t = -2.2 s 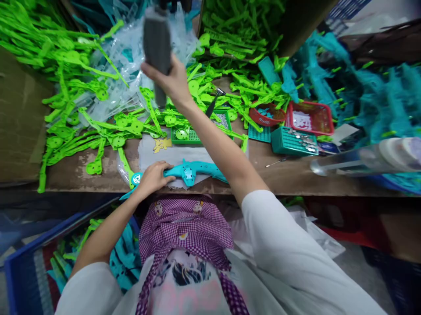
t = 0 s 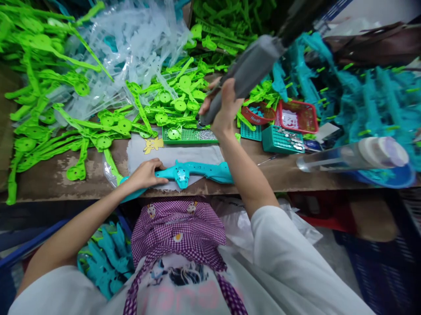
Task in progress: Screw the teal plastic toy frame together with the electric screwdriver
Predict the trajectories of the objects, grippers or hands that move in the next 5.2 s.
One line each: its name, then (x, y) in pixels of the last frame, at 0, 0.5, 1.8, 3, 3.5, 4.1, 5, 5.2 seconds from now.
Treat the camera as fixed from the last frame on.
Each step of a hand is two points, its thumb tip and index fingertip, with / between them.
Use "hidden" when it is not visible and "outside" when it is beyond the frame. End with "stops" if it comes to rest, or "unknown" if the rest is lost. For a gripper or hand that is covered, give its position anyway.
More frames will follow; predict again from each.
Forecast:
gray electric screwdriver: (240, 79) (252, 133) (231, 136) (230, 134) (220, 135) (202, 83) (201, 92) (203, 91)
right hand: (228, 77)/(209, 89) (244, 142)/(220, 140) (213, 143)/(203, 144) (212, 141)/(203, 146) (207, 144)/(201, 149) (198, 91)/(185, 99) (185, 95)/(181, 103) (184, 96)/(179, 100)

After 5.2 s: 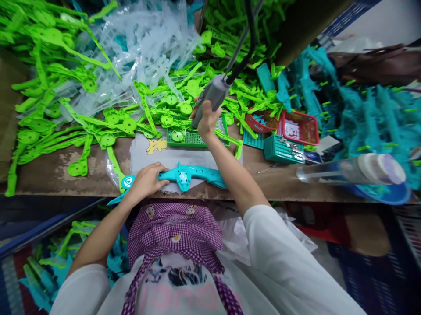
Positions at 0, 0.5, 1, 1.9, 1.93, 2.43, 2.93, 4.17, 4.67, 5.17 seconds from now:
gray electric screwdriver: (212, 97) (230, 138) (205, 138) (188, 90) (184, 92) (193, 93) (192, 98) (221, 184) (252, 170) (203, 113)
left hand: (168, 181)/(168, 173) (168, 181)/(168, 173) (168, 181)/(168, 172) (168, 181)/(168, 173) (168, 181)/(168, 173) (168, 181)/(168, 173) (168, 181)/(169, 173) (172, 181)/(169, 172) (171, 182)/(169, 164) (115, 174)/(100, 165)
right hand: (193, 100)/(187, 103) (237, 149)/(199, 144) (207, 146)/(181, 147) (189, 98)/(171, 107) (183, 97)/(168, 106) (192, 97)/(177, 104) (184, 103)/(171, 106) (222, 203)/(196, 183) (246, 189)/(204, 161) (181, 164)/(195, 139)

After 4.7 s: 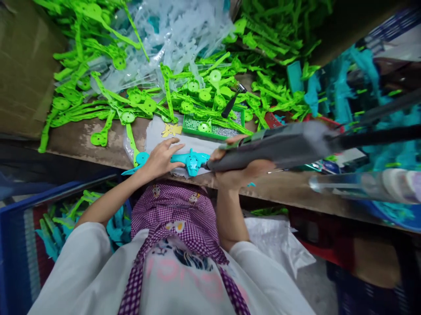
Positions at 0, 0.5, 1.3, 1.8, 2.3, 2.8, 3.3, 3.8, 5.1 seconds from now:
gray electric screwdriver: (270, 149) (230, 91) (230, 91) (230, 91) (213, 65) (209, 77) (228, 71) (177, 102) (166, 114)
teal toy frame with green arms: (193, 162) (194, 162) (201, 158) (204, 157) stops
left hand: (182, 163)/(182, 147) (132, 148)/(119, 139) (143, 148)/(144, 138) (157, 149)/(151, 139) (159, 147)/(155, 139) stops
right hand: (262, 162)/(222, 139) (199, 140)/(215, 120) (177, 160)/(180, 147) (203, 128)/(212, 104) (206, 64)/(195, 72) (206, 79)/(192, 88) (229, 77)/(201, 83) (170, 111)/(152, 118) (166, 126)/(154, 128)

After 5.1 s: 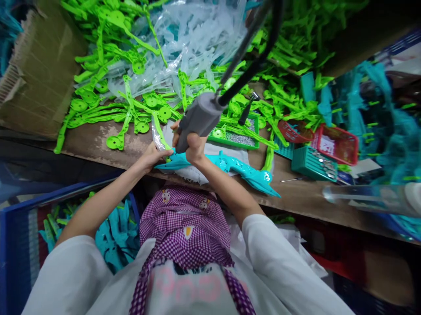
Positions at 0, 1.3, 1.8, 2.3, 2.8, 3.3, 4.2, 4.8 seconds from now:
gray electric screwdriver: (197, 121) (237, 91) (229, 136) (185, 149) (245, 132) (240, 83) (261, 81) (287, 115)
teal toy frame with green arms: (222, 163) (223, 165) (225, 167) (221, 168) (223, 168) (226, 168) stops
left hand: (176, 152)/(170, 144) (165, 167)/(164, 165) (165, 169)/(163, 167) (165, 170)/(163, 168) (164, 175)/(162, 169) (167, 176)/(163, 171) (161, 173)/(153, 167) (205, 154)/(203, 153)
right hand: (198, 133)/(178, 133) (225, 98)/(209, 97) (231, 153)/(189, 141) (181, 168)/(167, 163) (222, 146)/(191, 132) (237, 87)/(218, 94) (259, 86)/(229, 84) (279, 130)/(232, 117)

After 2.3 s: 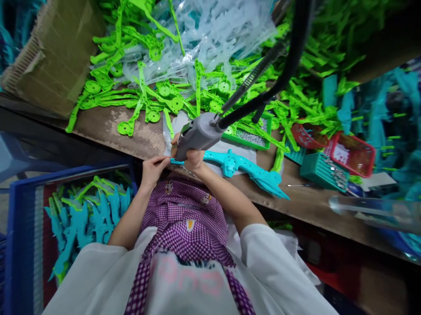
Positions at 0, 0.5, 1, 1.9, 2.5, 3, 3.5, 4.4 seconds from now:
gray electric screwdriver: (197, 136) (264, 122) (261, 75) (285, 74) (312, 109) (268, 121) (225, 131) (263, 80)
left hand: (171, 159)/(170, 158) (170, 164)/(168, 159) (173, 166)/(169, 161) (168, 162)/(160, 155) (213, 147)/(212, 146) (198, 165)/(200, 146) (197, 163)/(196, 153) (208, 159)/(208, 153)
right hand: (192, 155)/(176, 151) (238, 135)/(205, 121) (257, 79)/(235, 86) (282, 79)/(248, 76) (301, 123)/(250, 108) (264, 132)/(226, 125) (214, 145)/(202, 143) (252, 85)/(233, 88)

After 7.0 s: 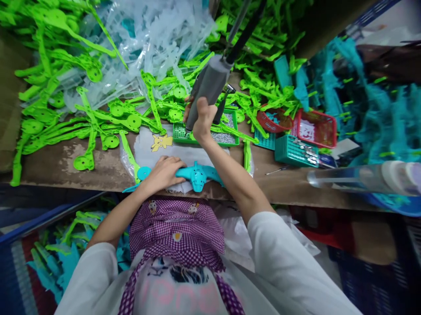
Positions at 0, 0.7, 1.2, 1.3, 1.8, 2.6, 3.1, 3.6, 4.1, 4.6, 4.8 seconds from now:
gray electric screwdriver: (208, 88) (212, 89) (304, 159) (292, 157) (269, 162) (323, 134) stops
teal toy frame with green arms: (197, 176) (197, 175) (197, 175) (198, 175) (197, 175) (197, 174) (203, 170) (207, 170) (219, 190) (235, 200) (229, 198)
left hand: (183, 179)/(185, 169) (185, 178)/(186, 168) (184, 178)/(186, 168) (184, 178)/(186, 168) (184, 178)/(186, 168) (234, 196)/(229, 190) (255, 178)/(248, 176) (257, 180)/(245, 179) (261, 212)/(247, 199) (272, 230)/(248, 207) (265, 227)/(245, 208)
right hand: (204, 96)/(184, 99) (210, 94)/(187, 100) (280, 169)/(237, 151) (271, 165)/(232, 150) (247, 171)/(223, 162) (250, 162)/(253, 162) (275, 157)/(276, 163) (278, 191)/(267, 192) (286, 182)/(271, 182) (323, 273)/(281, 241) (304, 260)/(268, 238)

